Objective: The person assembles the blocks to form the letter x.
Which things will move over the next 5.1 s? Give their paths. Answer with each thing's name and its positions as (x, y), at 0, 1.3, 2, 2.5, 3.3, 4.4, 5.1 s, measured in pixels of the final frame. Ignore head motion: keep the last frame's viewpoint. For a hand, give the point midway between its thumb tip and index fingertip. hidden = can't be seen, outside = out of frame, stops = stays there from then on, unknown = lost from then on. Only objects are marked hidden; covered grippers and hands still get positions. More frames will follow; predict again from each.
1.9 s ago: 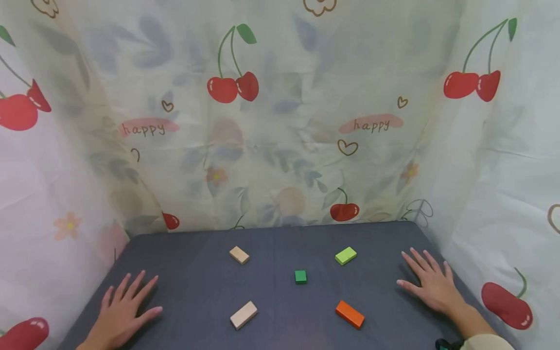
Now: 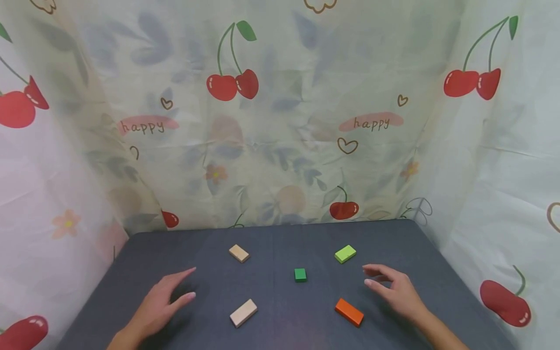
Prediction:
left hand: (199, 276) (244, 266) (260, 262) (275, 258) (291, 262) (301, 267) (300, 269)
right hand: (360, 271) (346, 282) (337, 290) (334, 293) stops

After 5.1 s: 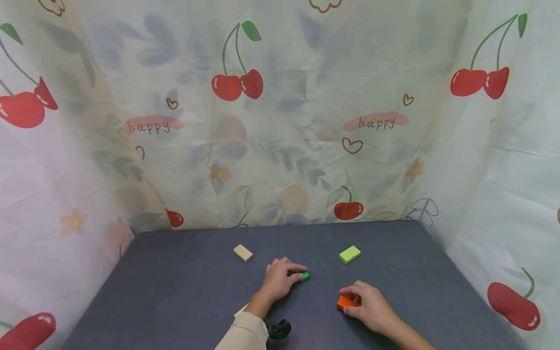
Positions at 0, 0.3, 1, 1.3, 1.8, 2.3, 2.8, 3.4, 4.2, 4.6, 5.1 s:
orange rectangular block: (351, 304) (348, 302) (345, 297) (342, 296) (340, 296) (339, 296) (336, 295) (333, 290) (325, 287) (319, 287) (316, 285)
right hand: (338, 297) (336, 294) (334, 288) (331, 287) (330, 286) (329, 285) (328, 285) (324, 281) (316, 279) (312, 279) (309, 278)

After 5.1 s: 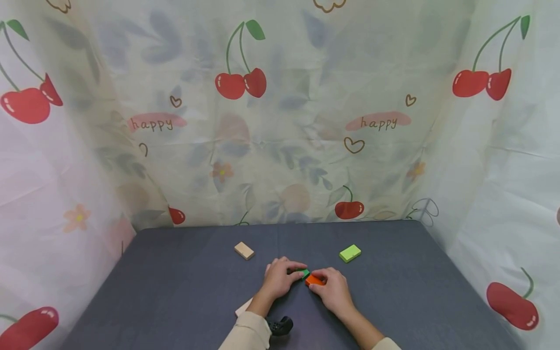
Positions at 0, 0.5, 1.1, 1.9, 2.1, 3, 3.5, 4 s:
left hand: (304, 266) (304, 266) (304, 266) (304, 265) (304, 266) (309, 280) stops
right hand: (309, 276) (308, 276) (307, 275) (309, 271) (315, 266) (335, 253) (339, 255) (342, 252)

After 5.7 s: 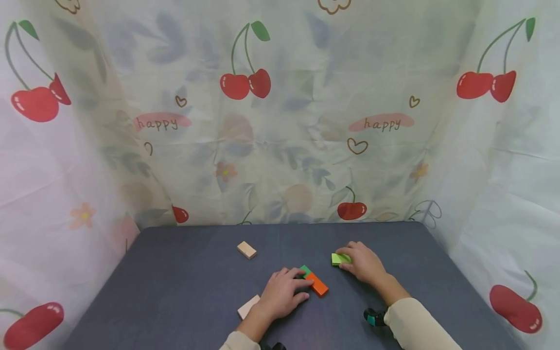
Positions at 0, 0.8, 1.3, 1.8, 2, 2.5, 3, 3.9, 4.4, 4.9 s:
lime green rectangular block: (342, 259) (331, 265) (326, 267) (323, 265) (322, 265) (320, 265) (317, 264) stops
right hand: (336, 257) (325, 263) (320, 265) (317, 263) (316, 263) (314, 264) (313, 260) (312, 256) stops

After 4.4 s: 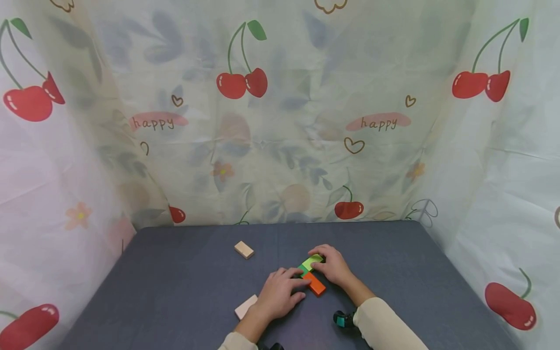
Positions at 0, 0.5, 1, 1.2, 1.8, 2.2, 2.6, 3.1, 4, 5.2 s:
right hand: (309, 255) (312, 252) (311, 258) (309, 263) (307, 268) stops

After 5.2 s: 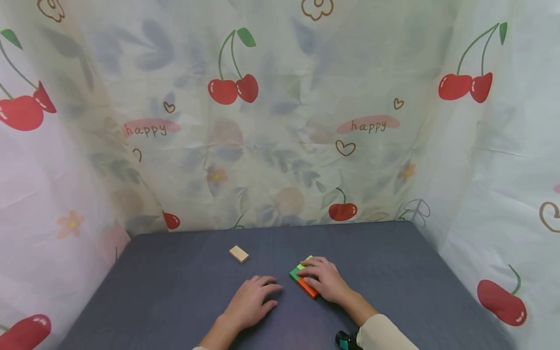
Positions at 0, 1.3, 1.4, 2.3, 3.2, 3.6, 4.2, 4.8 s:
pale wooden rectangular block: (241, 310) (241, 310) (241, 310) (247, 309) (250, 298) (253, 292) (260, 288) (264, 283)
left hand: (281, 291) (261, 303) (260, 304) (257, 302) (259, 291) (261, 285) (265, 285) (270, 280)

